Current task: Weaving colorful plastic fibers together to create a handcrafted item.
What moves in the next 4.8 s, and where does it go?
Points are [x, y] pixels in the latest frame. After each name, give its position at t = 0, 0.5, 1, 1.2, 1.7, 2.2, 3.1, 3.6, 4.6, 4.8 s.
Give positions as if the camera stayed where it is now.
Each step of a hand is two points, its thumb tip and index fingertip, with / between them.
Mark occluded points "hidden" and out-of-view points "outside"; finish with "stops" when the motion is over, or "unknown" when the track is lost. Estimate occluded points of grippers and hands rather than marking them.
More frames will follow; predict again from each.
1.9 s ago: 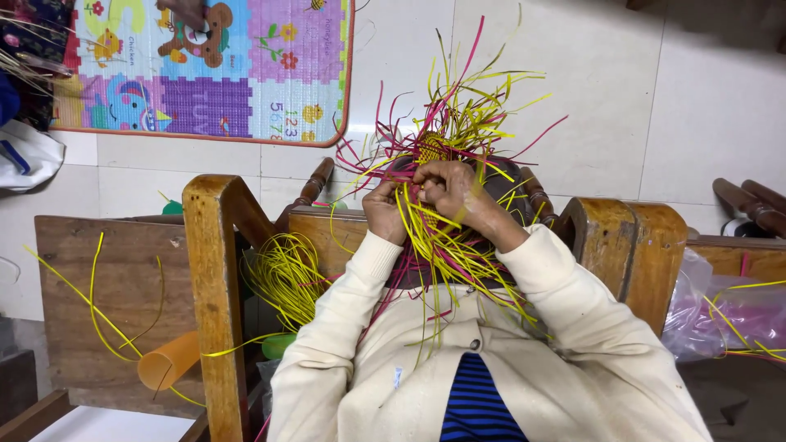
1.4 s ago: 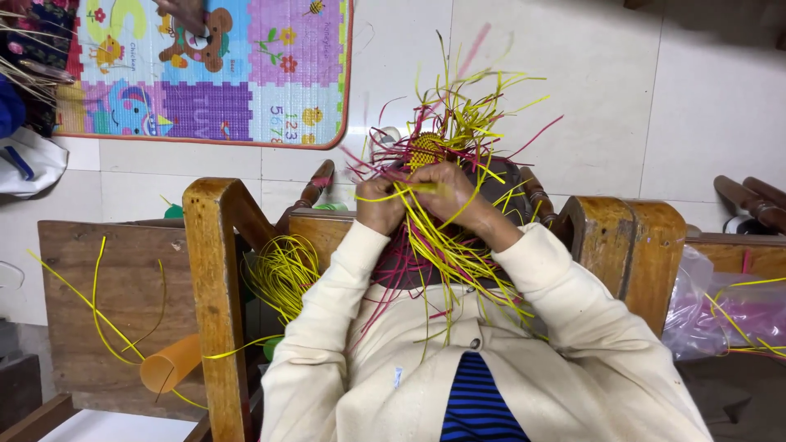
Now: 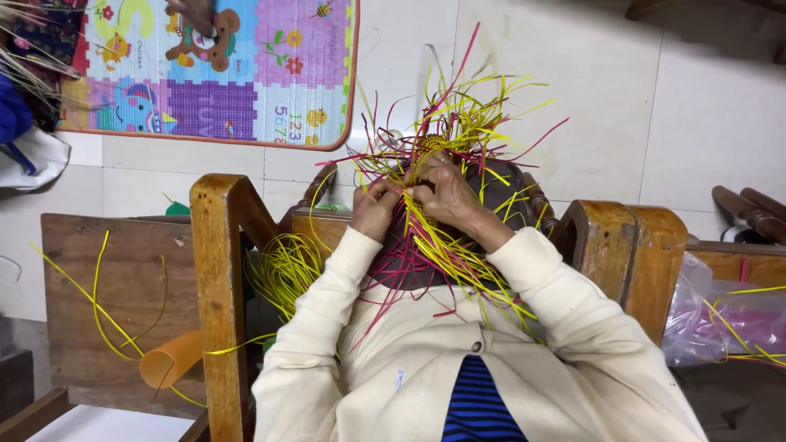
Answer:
left hand: [394, 192]/[396, 193] [405, 189]/[412, 186] [414, 185]/[414, 181] [410, 182]/[413, 174] [407, 187]/[413, 190] [411, 188]/[414, 179] [409, 187]/[414, 180] [412, 183]/[414, 177] stops
right hand: [407, 187]/[405, 182] [417, 171]/[419, 171] [416, 175]/[417, 168] [417, 182]/[420, 180] [418, 178]/[418, 180] [426, 181]/[413, 178] [424, 167]/[420, 166] [424, 179]/[418, 175] [429, 168]/[423, 166] [429, 167]/[420, 166]

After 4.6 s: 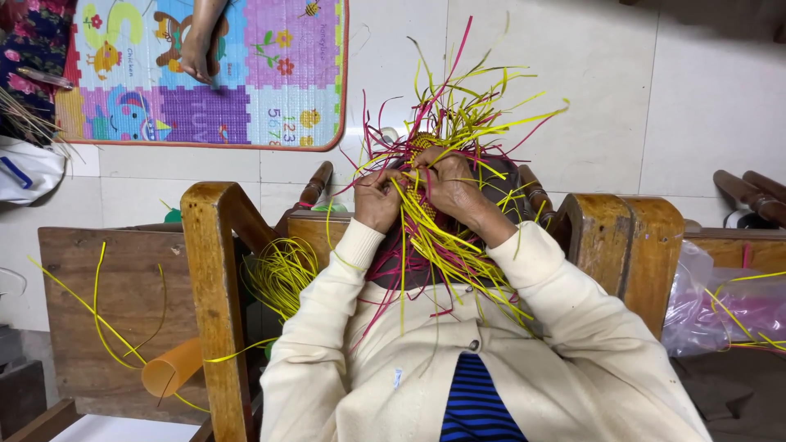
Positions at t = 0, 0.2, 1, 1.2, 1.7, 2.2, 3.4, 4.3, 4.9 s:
yellow and pink woven plastic fiber piece: [426, 187] [427, 187] [427, 188] [428, 187] [430, 188] [432, 188] [410, 204] [418, 208] [418, 208]
left hand: [401, 182]/[407, 180] [404, 181]/[407, 177] [408, 187]/[410, 179] [406, 180]/[409, 177] [411, 188]/[416, 184] [425, 197]/[419, 185] [390, 229]/[389, 224] [399, 227]/[398, 217] [399, 226]/[398, 219]
right hand: [421, 169]/[415, 168] [421, 168]/[412, 167] [419, 179]/[409, 177] [418, 190]/[413, 195] [421, 167]/[419, 168] [400, 206]/[387, 196] [429, 268]/[430, 267] [404, 226]/[398, 219] [406, 234]/[398, 234]

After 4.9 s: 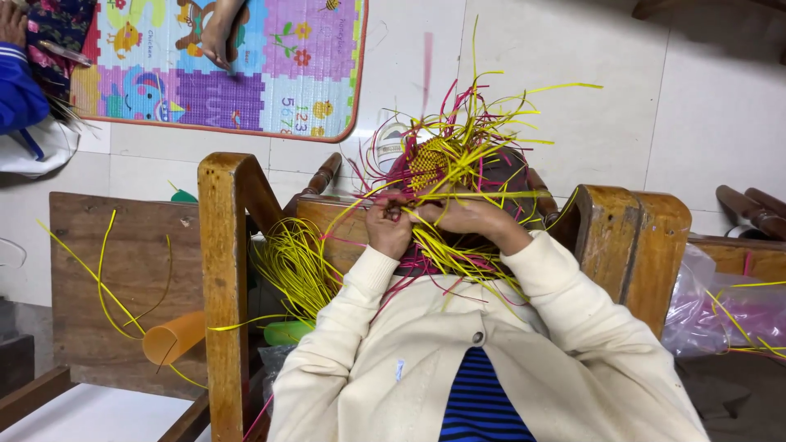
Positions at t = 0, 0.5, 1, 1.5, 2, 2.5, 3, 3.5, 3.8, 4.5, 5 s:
left hand: [410, 207]/[409, 199] [413, 200]/[408, 199] [409, 206]/[412, 198] [411, 203]/[408, 202] [405, 211]/[403, 206] [403, 205]/[409, 203] [393, 207]/[401, 205] [402, 203]/[411, 204] [415, 210]/[419, 209] [418, 208]/[423, 206] [412, 204]/[417, 207]
right hand: [418, 211]/[410, 211] [426, 199]/[418, 196] [416, 204]/[410, 201] [400, 230]/[396, 223] [387, 238]/[383, 236] [409, 191]/[413, 186] [410, 182]/[413, 188] [424, 180]/[421, 180] [416, 239]/[413, 242] [420, 171]/[414, 183] [425, 204]/[420, 209]

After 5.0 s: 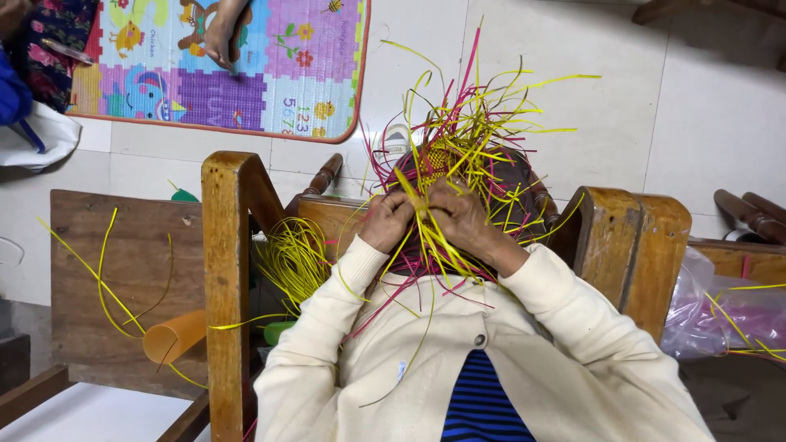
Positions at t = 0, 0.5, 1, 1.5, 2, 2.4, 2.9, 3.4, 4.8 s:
right hand: [428, 204]/[423, 209] [431, 195]/[433, 194] [425, 209]/[415, 209] [428, 198]/[426, 195] [427, 202]/[420, 198] [425, 209]/[413, 211] [435, 202]/[423, 193] [391, 243]/[381, 246] [428, 217]/[421, 218]

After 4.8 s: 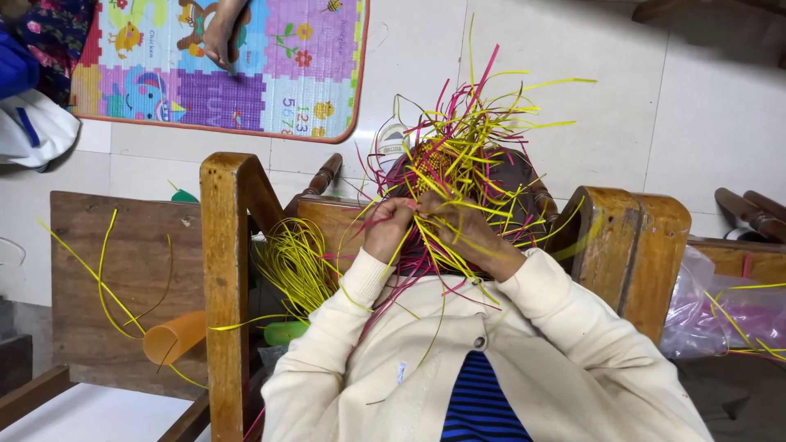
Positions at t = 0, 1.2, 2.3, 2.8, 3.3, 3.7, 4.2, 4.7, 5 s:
left hand: [413, 205]/[416, 202] [418, 203]/[426, 200] [430, 204]/[432, 203] [425, 202]/[421, 196] [431, 198]/[428, 193] [427, 199]/[428, 197] [426, 195]/[425, 195] [419, 195]/[423, 190] [421, 197]/[422, 188]
right hand: [427, 217]/[420, 218] [426, 197]/[427, 199] [430, 188]/[424, 189] [439, 191]/[427, 183] [431, 193]/[421, 183] [430, 187]/[422, 181] [435, 201]/[428, 208] [440, 188]/[425, 182] [433, 193]/[429, 197]

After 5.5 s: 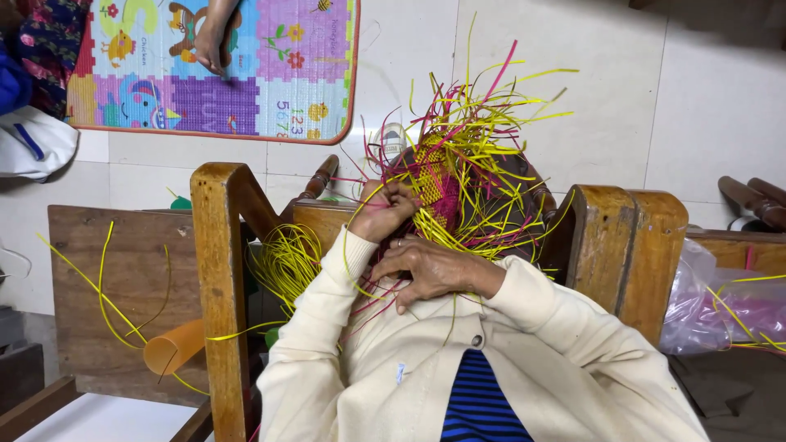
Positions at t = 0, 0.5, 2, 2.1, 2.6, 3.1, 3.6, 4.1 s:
left hand: [413, 200]/[417, 202] [328, 198]/[324, 191] [400, 200]/[404, 199] [400, 200]/[404, 199] [401, 206]/[406, 207] [398, 202]/[408, 207] [396, 195]/[402, 198] [405, 202]/[413, 202]
right hand: [395, 317]/[371, 283] [411, 227]/[407, 214] [423, 212]/[423, 220] [429, 199]/[425, 210] [415, 218]/[424, 219] [436, 217]/[428, 223] [424, 198]/[411, 193] [406, 200]/[402, 196]

